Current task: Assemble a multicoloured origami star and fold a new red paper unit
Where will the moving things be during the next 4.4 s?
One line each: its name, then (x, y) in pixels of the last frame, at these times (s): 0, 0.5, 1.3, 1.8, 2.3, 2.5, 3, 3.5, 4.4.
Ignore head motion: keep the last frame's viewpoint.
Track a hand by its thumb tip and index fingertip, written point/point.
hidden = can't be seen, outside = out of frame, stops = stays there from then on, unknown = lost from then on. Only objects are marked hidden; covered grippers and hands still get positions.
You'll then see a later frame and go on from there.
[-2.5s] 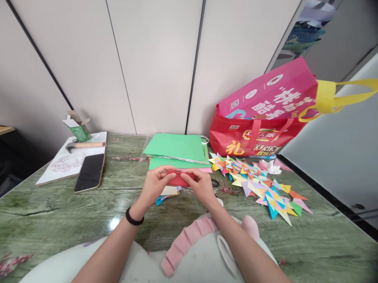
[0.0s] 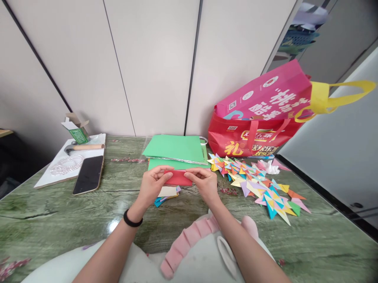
left hand: (174, 173)/(173, 169) (174, 173)/(173, 169) (177, 176)/(178, 171) (184, 183)/(183, 181) (182, 183)/(180, 178) (182, 183)/(180, 180) (182, 186)/(181, 176) (180, 185)/(184, 180) (179, 179)/(182, 175)
right hand: (185, 173)/(186, 173) (185, 173)/(186, 173) (182, 176)/(180, 178) (183, 174)/(182, 176) (184, 175)/(182, 177) (183, 176)/(182, 177) (183, 176)/(182, 179) (181, 176)/(181, 176) (180, 183)/(181, 174)

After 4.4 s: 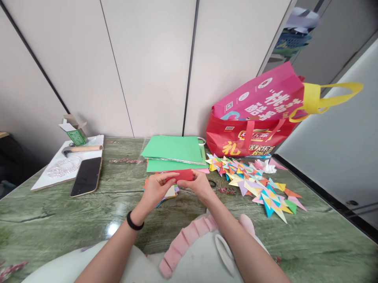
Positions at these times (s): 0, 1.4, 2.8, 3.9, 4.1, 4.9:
red origami paper: (181, 175) (172, 175) (179, 172) stops
left hand: (177, 180)/(180, 175) (171, 175)/(166, 163) (178, 181)/(177, 179) (177, 181)/(174, 171) stops

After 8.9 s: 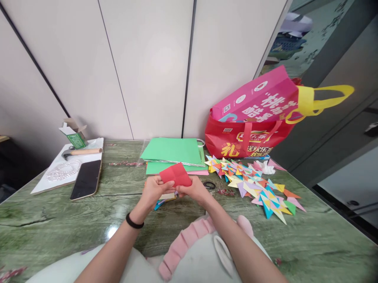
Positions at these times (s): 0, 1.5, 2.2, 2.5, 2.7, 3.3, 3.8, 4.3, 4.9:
red origami paper: (176, 175) (178, 178) (184, 178) (175, 174) (174, 174) (178, 170) stops
left hand: (178, 183)/(175, 180) (177, 187)/(177, 179) (181, 184)/(177, 181) (171, 179)/(172, 174) (171, 179)/(170, 173) (176, 180)/(176, 174) (179, 184)/(177, 174) (176, 179)/(176, 174) (179, 183)/(177, 177)
right hand: (176, 188)/(175, 187) (176, 191)/(175, 185) (181, 177)/(185, 173) (184, 177)/(182, 166) (179, 186)/(173, 182) (177, 180)/(184, 176) (178, 180)/(181, 178) stops

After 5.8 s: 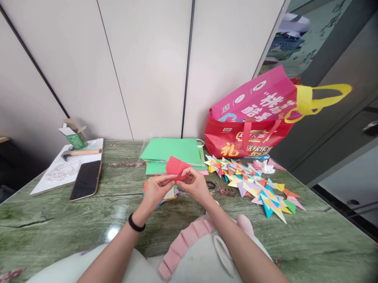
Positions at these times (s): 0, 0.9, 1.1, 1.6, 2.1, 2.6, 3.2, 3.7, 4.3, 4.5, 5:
red origami paper: (177, 168) (175, 170) (176, 175) (177, 175) (175, 177) (174, 176) (176, 174) (177, 173) stops
left hand: (178, 183)/(178, 178) (174, 183)/(174, 177) (174, 185)/(175, 179) (170, 175)/(170, 167) (170, 175)/(171, 169) (170, 176)/(168, 168) (174, 178)/(174, 170) (178, 183)/(176, 170) (175, 177)/(175, 170) (177, 181)/(176, 170) (177, 182)/(177, 176)
right hand: (177, 182)/(183, 177) (188, 171)/(189, 169) (184, 176)/(183, 173) (179, 183)/(178, 177) (177, 182)/(174, 181) (174, 190)/(171, 184) (175, 181)/(182, 179) (177, 179)/(183, 176) stops

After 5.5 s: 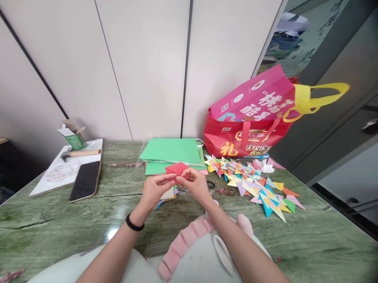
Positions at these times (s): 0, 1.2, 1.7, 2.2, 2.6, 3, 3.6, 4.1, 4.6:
red origami paper: (177, 170) (176, 170) (176, 170) (178, 182) (175, 178) (170, 177) (171, 177) (173, 177) (173, 174)
left hand: (177, 182)/(177, 175) (176, 182)/(175, 175) (174, 182)/(174, 175) (172, 186)/(173, 181) (169, 177)/(169, 170) (168, 176)/(169, 172) (172, 180)/(171, 171) (173, 181)/(173, 170) (174, 182)/(173, 170)
right hand: (177, 178)/(182, 178) (175, 183)/(182, 176) (182, 179)/(185, 171) (184, 173)/(185, 170) (180, 179)/(179, 177) (179, 184)/(175, 178) (175, 190)/(175, 182) (176, 192)/(175, 183) (175, 188)/(177, 185)

